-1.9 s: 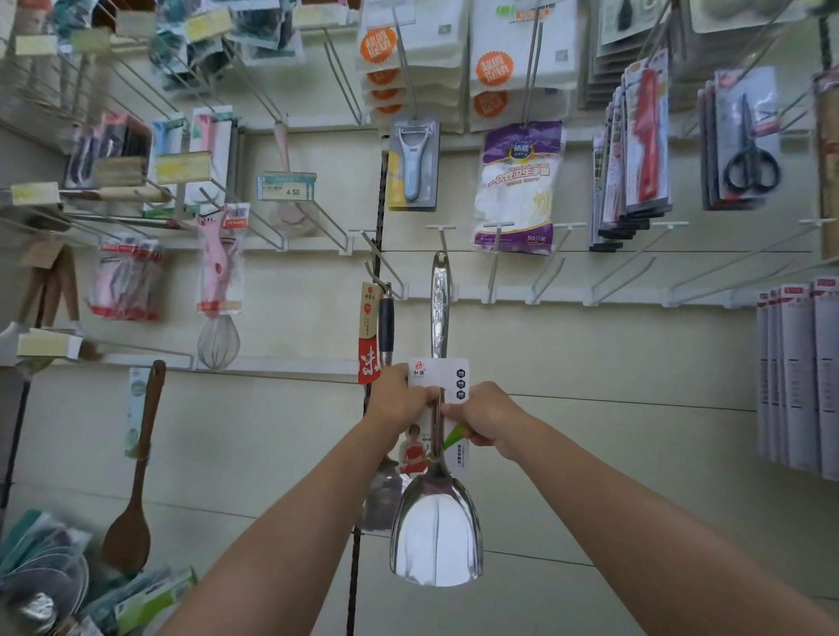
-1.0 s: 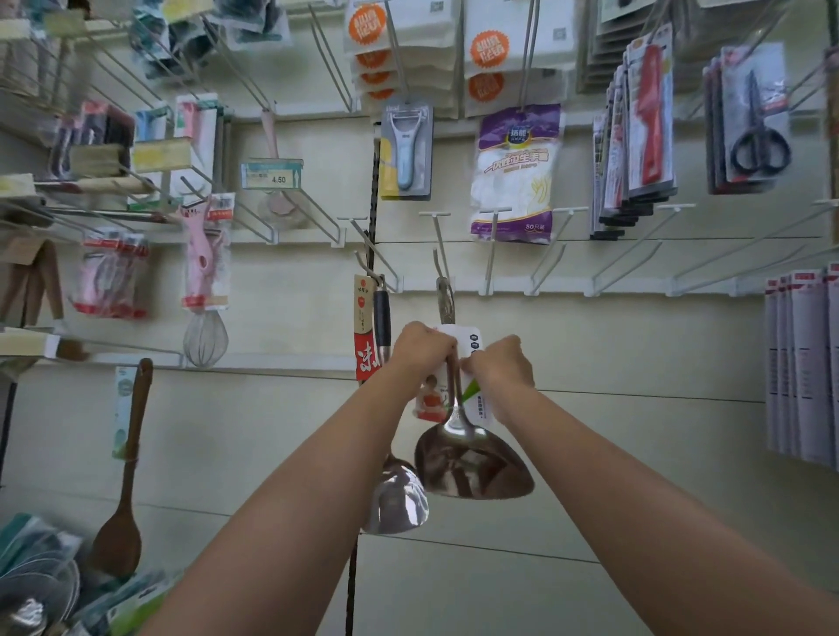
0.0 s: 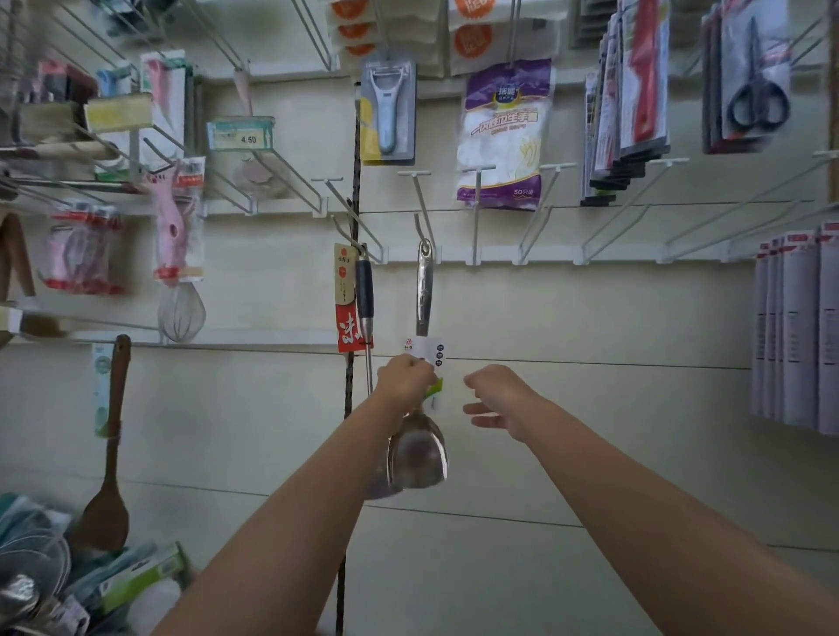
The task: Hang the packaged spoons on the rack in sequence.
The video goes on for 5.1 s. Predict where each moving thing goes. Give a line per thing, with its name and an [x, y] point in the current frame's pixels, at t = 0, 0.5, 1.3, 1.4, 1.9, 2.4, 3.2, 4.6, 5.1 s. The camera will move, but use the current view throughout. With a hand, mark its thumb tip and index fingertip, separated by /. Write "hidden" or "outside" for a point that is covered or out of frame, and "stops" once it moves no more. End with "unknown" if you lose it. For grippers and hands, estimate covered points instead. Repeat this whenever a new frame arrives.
left hand: [429, 375]/[434, 373] [468, 436]/[472, 436] [486, 584]/[490, 587] [480, 601]/[484, 602] outside outside outside outside [509, 544]/[509, 545]
right hand: [466, 380]/[464, 381] [486, 430]/[486, 433] [493, 575]/[493, 580] [485, 593]/[486, 601] outside outside outside [498, 624]/[504, 628] [485, 584]/[491, 578]

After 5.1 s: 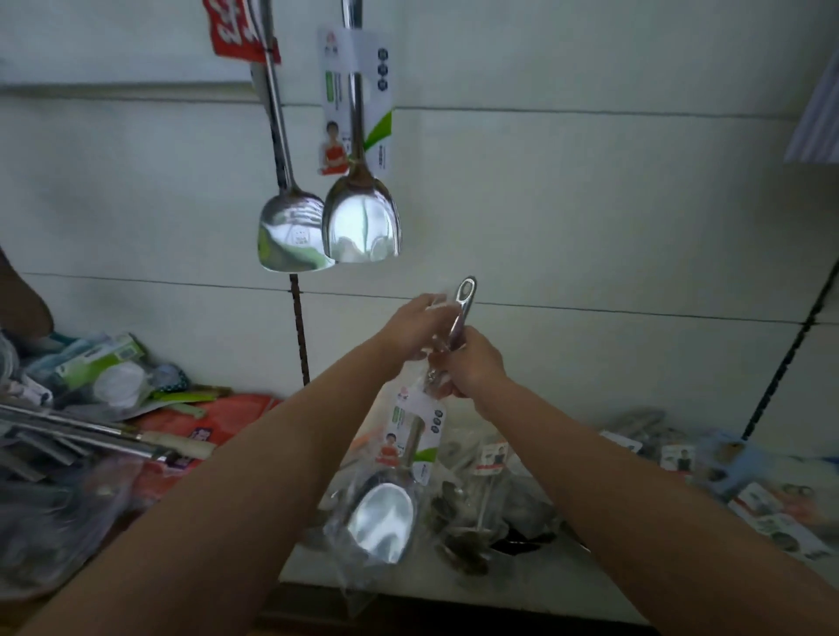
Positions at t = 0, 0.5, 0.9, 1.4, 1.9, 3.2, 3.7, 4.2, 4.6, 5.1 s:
steel spatula in clear bag: [417, 426] [412, 390] [365, 331] [298, 97] [321, 48] [361, 251] stops
left hand: [459, 307]/[460, 311] [434, 236]/[438, 225] [363, 115]/[362, 99] outside outside [419, 161]/[428, 166] [436, 318]/[444, 324] [443, 383]/[441, 390] [437, 412]/[432, 421] [432, 443]/[431, 453]
right hand: [432, 348]/[439, 343] [416, 270]/[430, 265] [357, 167]/[370, 157] outside outside [449, 158]/[457, 159] [454, 309]/[456, 313] [453, 383]/[458, 387] [459, 414]/[460, 421] [458, 446]/[460, 450]

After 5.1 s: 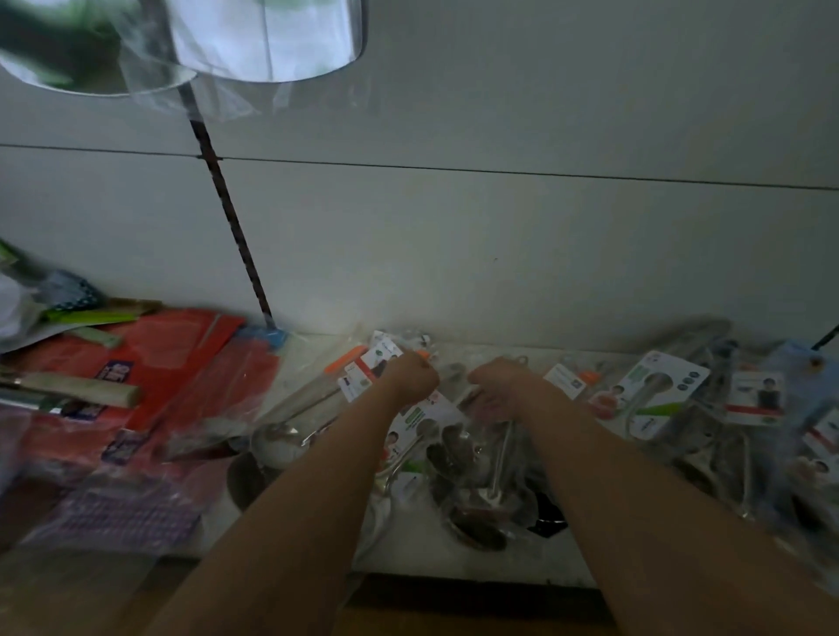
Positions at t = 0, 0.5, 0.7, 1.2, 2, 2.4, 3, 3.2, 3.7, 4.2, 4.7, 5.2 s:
steel spatula in clear bag: [417, 439] [422, 422] [415, 425] [410, 422] [409, 409] [483, 377] hidden hidden hidden hidden hidden hidden
left hand: [431, 376]/[430, 385] [440, 381]/[415, 355] [436, 365]/[422, 330] [446, 329]/[431, 336] [436, 287]/[440, 272] [486, 188]/[510, 149] unknown
right hand: [465, 377]/[468, 385] [446, 372]/[478, 371] [449, 357]/[496, 346] [437, 340]/[445, 350] [453, 292]/[484, 288] [534, 184]/[602, 167] unknown

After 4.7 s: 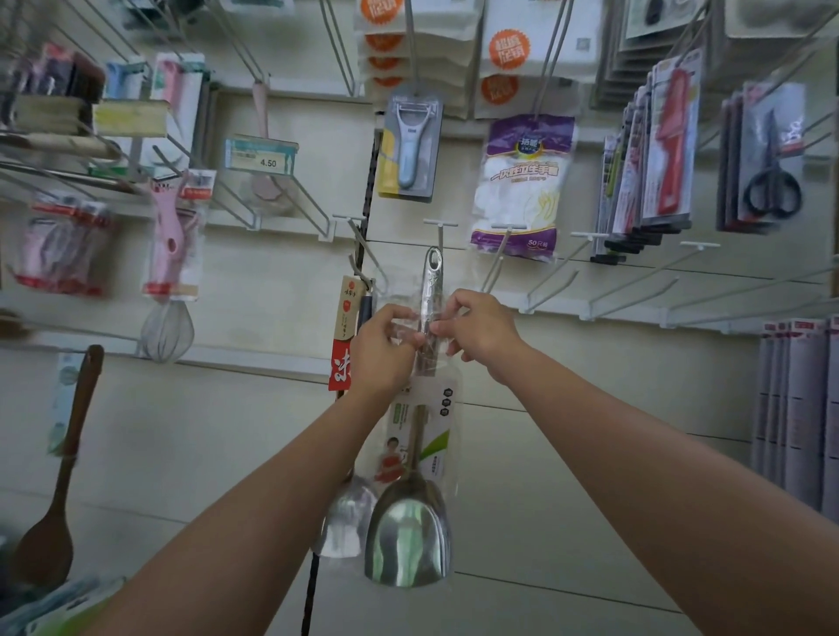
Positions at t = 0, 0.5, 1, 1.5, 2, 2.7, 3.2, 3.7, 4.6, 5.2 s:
steel spatula in clear bag: [418, 420] [423, 413] [419, 419] [429, 440] [419, 431] [399, 563] stops
left hand: [421, 330]/[419, 315] [424, 339]/[422, 322] [423, 336]/[424, 320] [429, 346]/[426, 328] [450, 392]/[453, 365] [510, 597]/[529, 578] outside outside outside outside
right hand: [431, 327]/[448, 323] [432, 330]/[446, 330] [433, 329]/[447, 329] [440, 339]/[443, 334] [453, 363]/[471, 348] [533, 576]/[527, 580] outside outside outside outside

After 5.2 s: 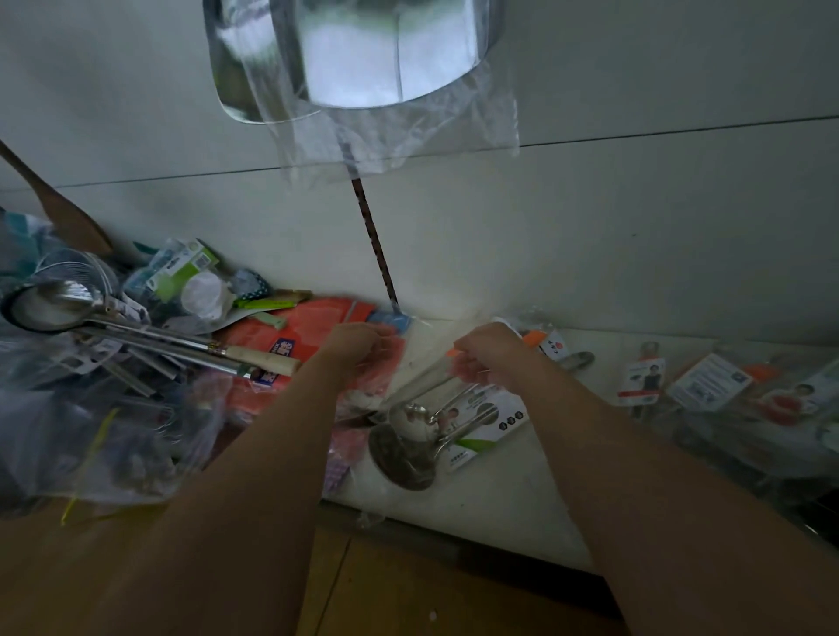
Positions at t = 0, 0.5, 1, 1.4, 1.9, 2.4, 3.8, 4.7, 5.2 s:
black-handled steel spatula: [426, 391] [426, 391] [426, 391] [444, 385] [465, 387] [484, 357] [593, 400] [617, 407] [612, 446]
orange-handled steel ladle: [465, 389] [468, 386] [508, 410] [529, 440] [531, 432] [560, 445] stops
bagged steel ladle with card label: [478, 420] [478, 420] [495, 436] [496, 442] [505, 435] [429, 523] stops
left hand: [390, 341]/[401, 341] [415, 369]/[425, 374] [424, 371]/[433, 369] [439, 384]/[447, 384] [453, 399]/[447, 371] [477, 364]/[483, 361] [585, 293]/[581, 260] [585, 255]/[580, 250] [585, 243]/[592, 224]
right hand: [457, 350]/[455, 352] [472, 394]/[460, 376] [513, 410]/[516, 402] [532, 413]/[526, 406] [534, 411]/[524, 401] [513, 339]/[521, 352] [592, 271]/[593, 243] [599, 263]/[595, 257] [591, 238]/[609, 246]

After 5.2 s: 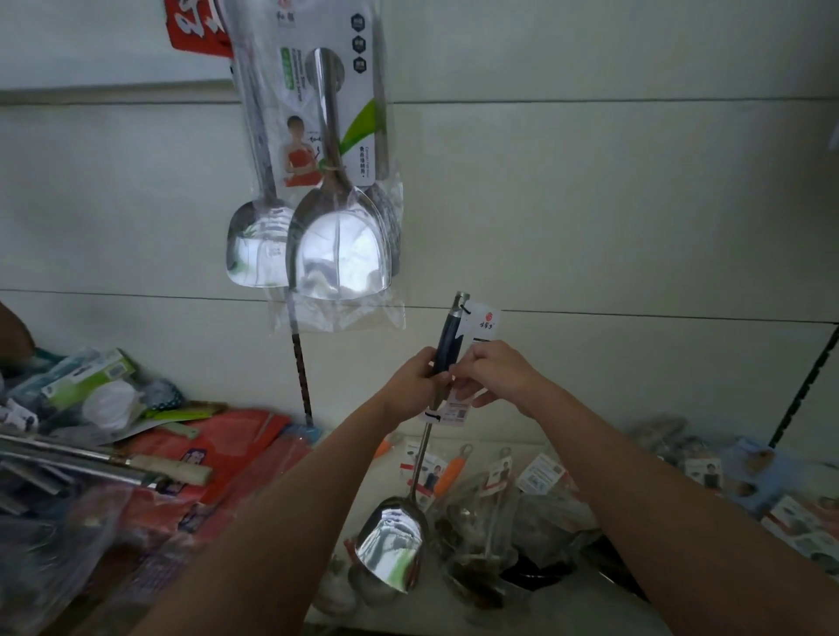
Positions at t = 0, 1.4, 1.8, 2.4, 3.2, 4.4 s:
black-handled steel spatula: [425, 439] [403, 214] [364, 29] outside [148, 67] [158, 45]
left hand: [447, 371]/[452, 360] outside outside outside outside [389, 35]/[403, 51]
right hand: [449, 368]/[457, 373] outside outside outside outside [417, 42]/[378, 43]

